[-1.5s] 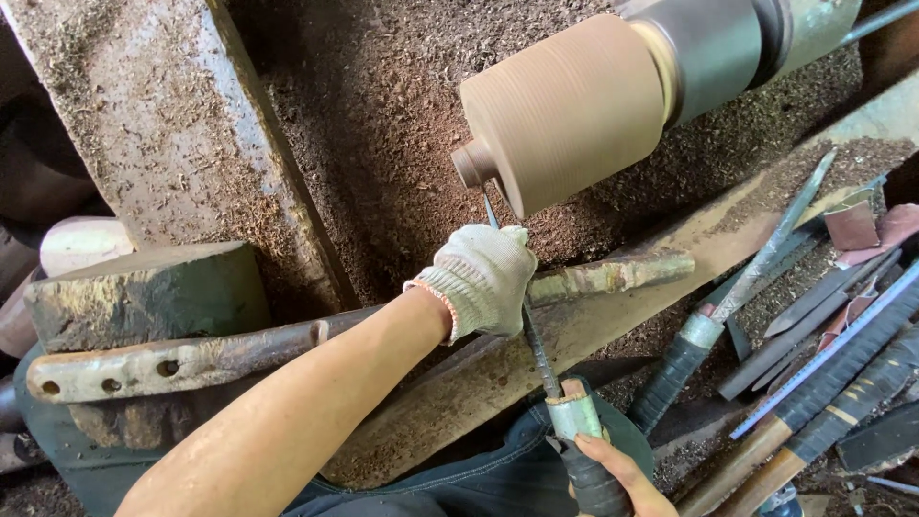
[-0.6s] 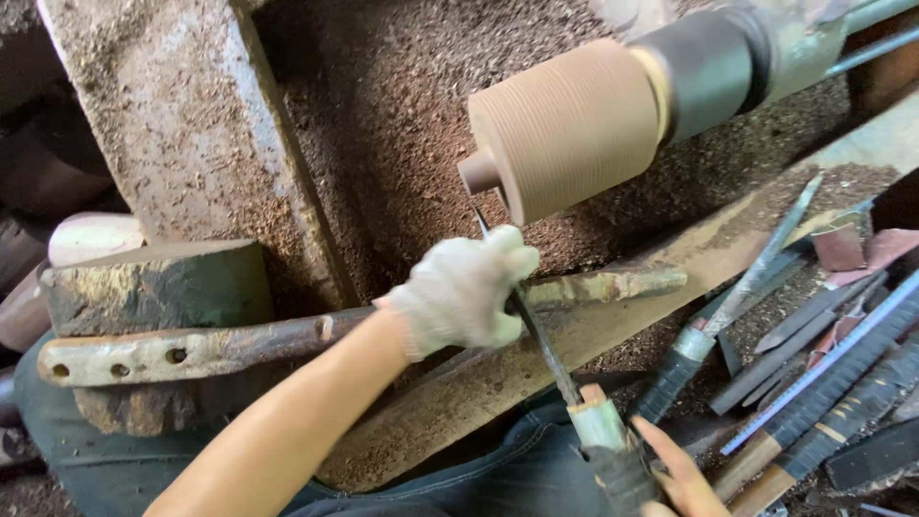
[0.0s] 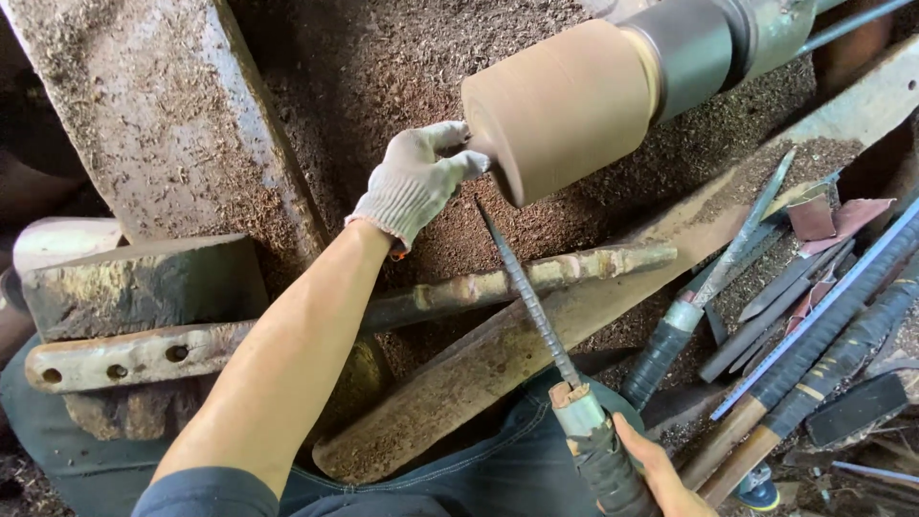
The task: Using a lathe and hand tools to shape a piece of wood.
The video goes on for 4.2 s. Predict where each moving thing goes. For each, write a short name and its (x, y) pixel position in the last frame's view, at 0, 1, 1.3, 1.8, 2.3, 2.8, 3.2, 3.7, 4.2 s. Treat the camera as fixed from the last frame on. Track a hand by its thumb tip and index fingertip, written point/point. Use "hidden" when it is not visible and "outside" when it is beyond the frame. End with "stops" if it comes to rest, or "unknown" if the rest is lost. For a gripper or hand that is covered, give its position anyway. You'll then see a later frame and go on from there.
flat-bladed turning chisel with black wrapped handle: (579, 412) (577, 394) (574, 396) (557, 400) (542, 402) (555, 399) (577, 392) (582, 391) (565, 397)
left hand: (479, 156)/(467, 129) (524, 292)/(514, 256) stops
right hand: (622, 420)/(581, 445) (612, 494)/(605, 403) (599, 498)/(605, 408) (572, 506)/(593, 416) (548, 514)/(578, 425) (566, 507)/(592, 416) (617, 464)/(607, 410) (617, 471)/(614, 413) (605, 473)/(601, 417)

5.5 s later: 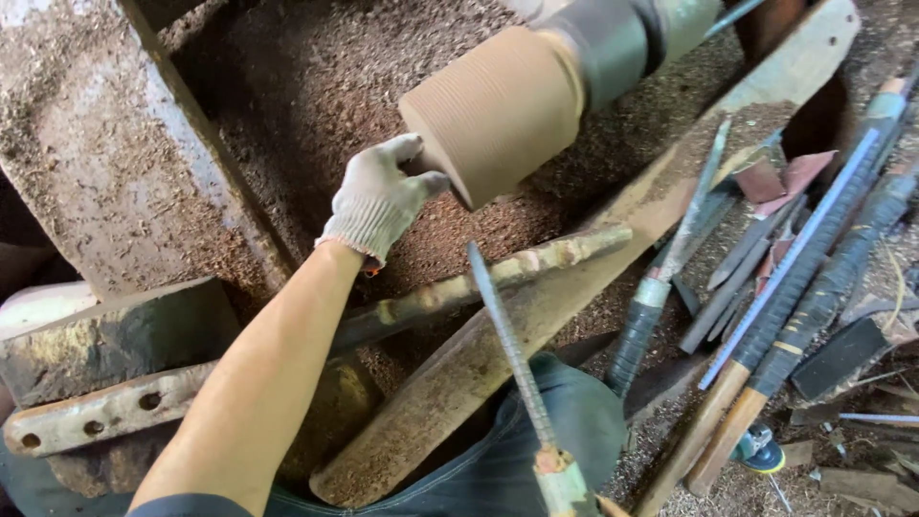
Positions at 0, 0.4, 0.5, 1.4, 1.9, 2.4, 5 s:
flat-bladed turning chisel with black wrapped handle: hidden (680, 416) (728, 369) (710, 358) stops
long metal ruler: (790, 258) (790, 258) (790, 258) (790, 258) (848, 218) hidden (398, 128)
left hand: (445, 183)/(418, 140) (440, 165)/(416, 119) (440, 164)/(413, 116) (430, 170)/(389, 132) (437, 203)/(416, 162) (352, 299)/(375, 285) (403, 200)/(417, 174)

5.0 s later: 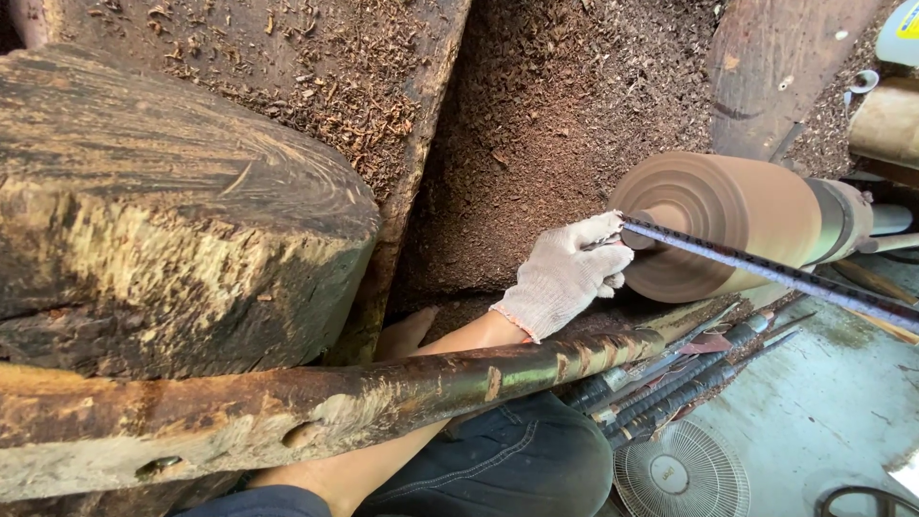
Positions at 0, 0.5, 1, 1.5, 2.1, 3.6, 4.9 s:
pointed turning tool with shiny shaft and black handle: (610, 382) (610, 382) (610, 382) (610, 382) (610, 382) (610, 382) (584, 331)
long metal ruler: (790, 277) (700, 317) (593, 364) (539, 373) (578, 336) (641, 402) (660, 377)
left hand: (626, 253)/(631, 224) (603, 270)/(603, 235) (720, 393)/(705, 400) (572, 341)/(562, 302) (640, 315)/(607, 304) (715, 277)/(711, 242) (539, 348)/(581, 243)

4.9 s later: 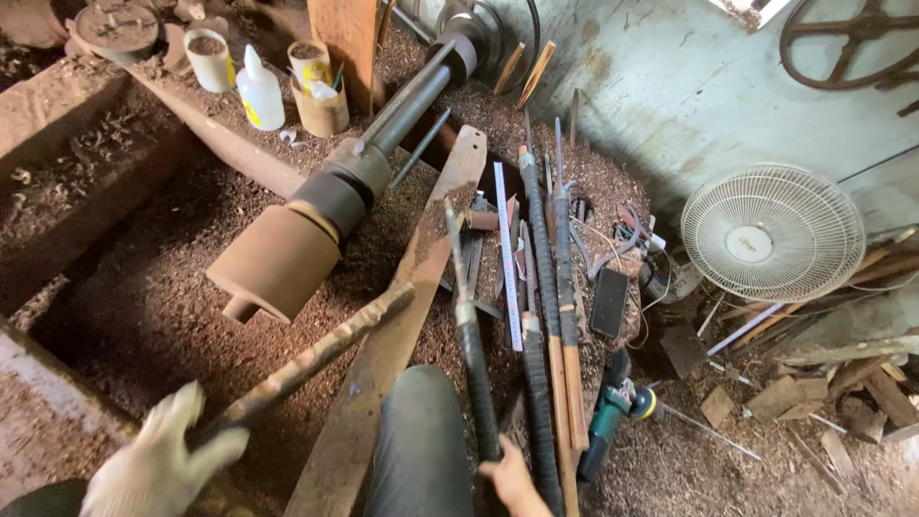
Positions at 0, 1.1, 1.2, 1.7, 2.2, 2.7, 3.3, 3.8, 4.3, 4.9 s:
pointed turning tool with shiny shaft and black handle: (465, 313) (510, 458) (491, 458) (353, 457) (346, 454) (362, 442) (361, 425) (334, 456) (354, 441) (362, 429)
wooden tool rest bar with three holes: (215, 431) (193, 502) (181, 501) (188, 510) stops
left hand: (237, 433)/(186, 386) (285, 436)/(259, 418) (276, 428)/(252, 412) (310, 382)/(326, 364) (308, 392)/(306, 375) (309, 388)/(308, 367) (305, 389)/(304, 378) (306, 393)/(306, 365) (313, 384)/(310, 373) (311, 400)/(306, 374)
right hand: (483, 465)/(497, 433) outside/(533, 494) unknown

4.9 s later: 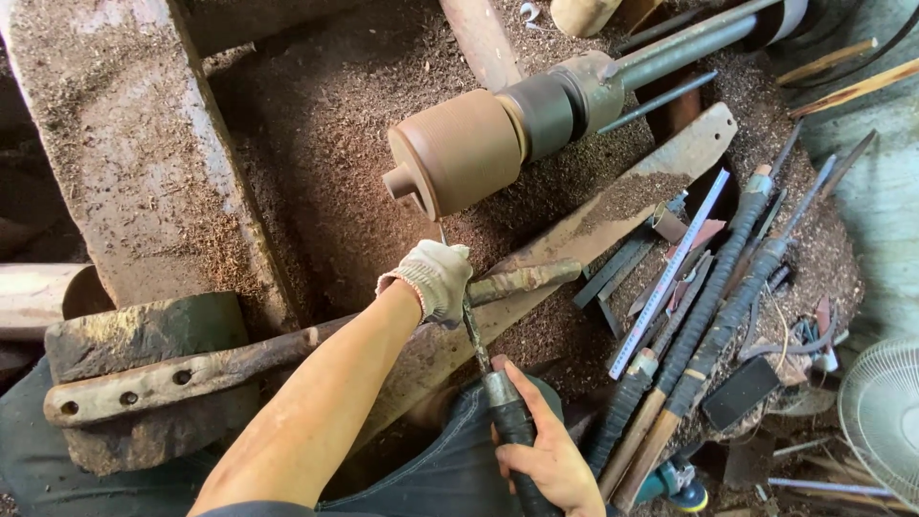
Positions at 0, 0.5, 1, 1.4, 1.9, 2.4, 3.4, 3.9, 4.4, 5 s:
pointed turning tool with shiny shaft and black handle: (500, 388) (496, 386) (475, 398) (483, 390) (500, 385) (504, 379) (536, 387) (501, 386) (498, 391) (511, 381)
wooden tool rest bar with three holes: (316, 336) (316, 336) (316, 336) (316, 336) (316, 336) (316, 336) (321, 318) (317, 334) stops
left hand: (443, 313)/(445, 282) (443, 310)/(444, 276) (444, 319)/(454, 278) (444, 317)/(445, 278) (449, 322)/(445, 279) (450, 322)/(441, 280) (432, 351)/(451, 297) (455, 307)/(454, 290) (450, 313)/(444, 297) (446, 309)/(442, 292)
right hand: (499, 459)/(504, 359) (491, 454)/(499, 357) (455, 456)/(490, 369) (471, 456)/(495, 368) (497, 454)/(506, 358) (507, 447)/(511, 354) (546, 450)/(540, 366) (489, 451)/(518, 363) (489, 460)/(512, 369) (516, 454)/(517, 362)

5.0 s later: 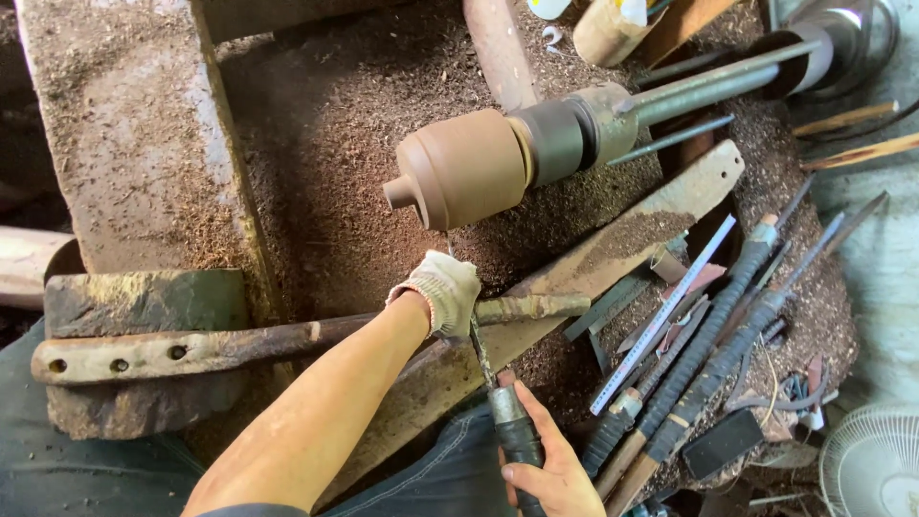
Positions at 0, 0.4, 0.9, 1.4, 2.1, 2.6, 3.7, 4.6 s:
pointed turning tool with shiny shaft and black handle: (505, 404) (512, 407) (492, 412) (485, 414) (511, 408) (515, 405) (482, 414) (510, 407)
right hand: (503, 479)/(513, 385) (519, 476)/(522, 381) (482, 481)/(503, 394) (468, 484)/(500, 397) (515, 479)/(518, 390) (525, 476)/(524, 388) (467, 482)/(497, 398) (513, 482)/(518, 392)

